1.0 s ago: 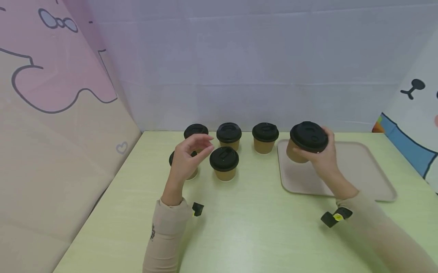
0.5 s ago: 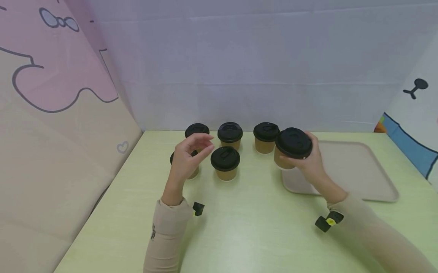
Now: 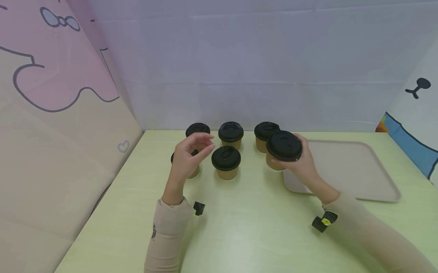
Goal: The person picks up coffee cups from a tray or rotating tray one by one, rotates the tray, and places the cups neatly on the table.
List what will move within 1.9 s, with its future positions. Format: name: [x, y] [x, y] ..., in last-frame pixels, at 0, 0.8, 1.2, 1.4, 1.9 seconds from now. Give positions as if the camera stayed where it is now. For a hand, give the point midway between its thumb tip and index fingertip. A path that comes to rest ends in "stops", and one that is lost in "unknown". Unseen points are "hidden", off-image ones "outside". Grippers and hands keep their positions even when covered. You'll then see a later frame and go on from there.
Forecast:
brown paper coffee cup with black lid: [283, 150] [274, 161] [273, 163] stops
right hand: [282, 147] [273, 158] [273, 160] stops

